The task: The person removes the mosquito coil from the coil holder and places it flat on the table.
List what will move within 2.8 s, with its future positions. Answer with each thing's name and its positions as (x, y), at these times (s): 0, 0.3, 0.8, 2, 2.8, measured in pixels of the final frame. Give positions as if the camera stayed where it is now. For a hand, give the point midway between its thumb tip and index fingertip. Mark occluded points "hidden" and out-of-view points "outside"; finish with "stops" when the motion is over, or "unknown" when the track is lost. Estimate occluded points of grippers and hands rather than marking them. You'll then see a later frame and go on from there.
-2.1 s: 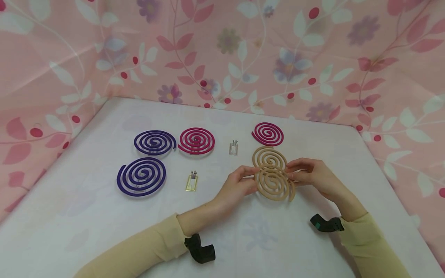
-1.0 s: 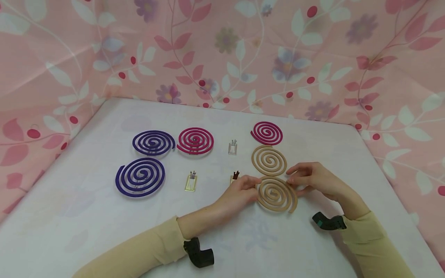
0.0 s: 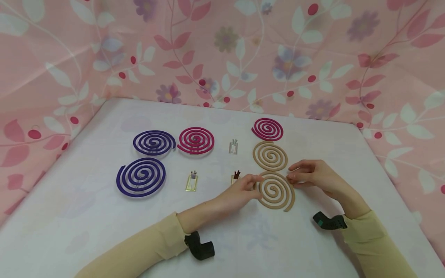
left hand: (262, 188) (260, 186) (260, 185) (158, 100) (164, 110)
right hand: (290, 174) (290, 174) (288, 174) (245, 95) (225, 112)

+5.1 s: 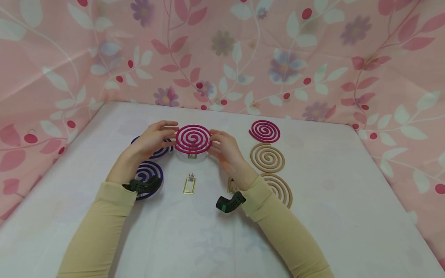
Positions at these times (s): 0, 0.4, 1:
pink mosquito coil: (193, 139) (196, 128) (205, 119)
left hand: (174, 126) (173, 118) (182, 115)
right hand: (208, 133) (215, 126) (226, 116)

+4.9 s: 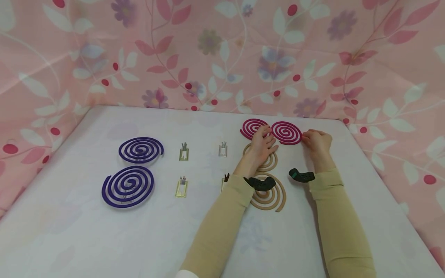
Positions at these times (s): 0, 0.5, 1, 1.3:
left hand: (270, 127) (271, 123) (240, 89) (236, 88)
right hand: (306, 131) (307, 121) (312, 91) (308, 91)

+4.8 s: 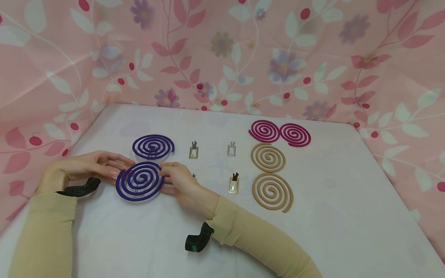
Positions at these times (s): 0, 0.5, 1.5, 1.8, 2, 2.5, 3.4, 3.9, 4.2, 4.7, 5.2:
purple mosquito coil: (140, 181) (140, 181) (139, 179) (140, 178) (140, 178) (137, 179) (143, 159) (152, 146) (172, 140) (217, 145) (250, 152)
left hand: (123, 169) (126, 171) (125, 170) (125, 169) (124, 168) (123, 170) (124, 151) (130, 139) (148, 132) (192, 141) (225, 150)
right hand: (155, 171) (158, 174) (155, 174) (156, 173) (155, 173) (154, 174) (162, 154) (172, 141) (193, 136) (238, 142) (271, 147)

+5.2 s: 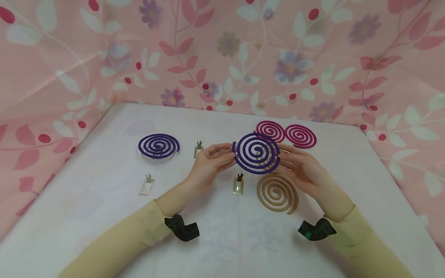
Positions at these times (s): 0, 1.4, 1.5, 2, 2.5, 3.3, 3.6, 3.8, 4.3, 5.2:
purple mosquito coil: (257, 153) (307, 149) (308, 150) (308, 153) (310, 156) (313, 161) stops
left hand: (231, 150) (289, 146) (289, 147) (289, 151) (288, 152) (293, 153) (295, 153) (297, 154) (296, 154) (294, 141)
right hand: (277, 149) (328, 146) (328, 147) (328, 150) (330, 153) (329, 156) unknown

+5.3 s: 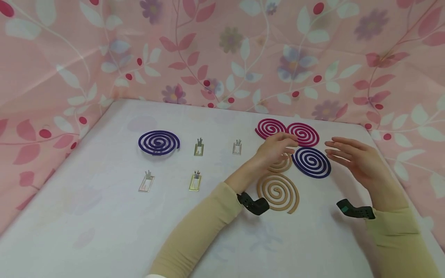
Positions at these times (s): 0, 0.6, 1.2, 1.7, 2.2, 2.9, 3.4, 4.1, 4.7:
left hand: (296, 140) (261, 148) (190, 128) (143, 112) (127, 115) (124, 120) (129, 126) (135, 131) (137, 135)
right hand: (335, 141) (302, 140) (265, 141) (235, 130) (206, 119) (186, 115) (180, 127) (180, 134) (178, 138)

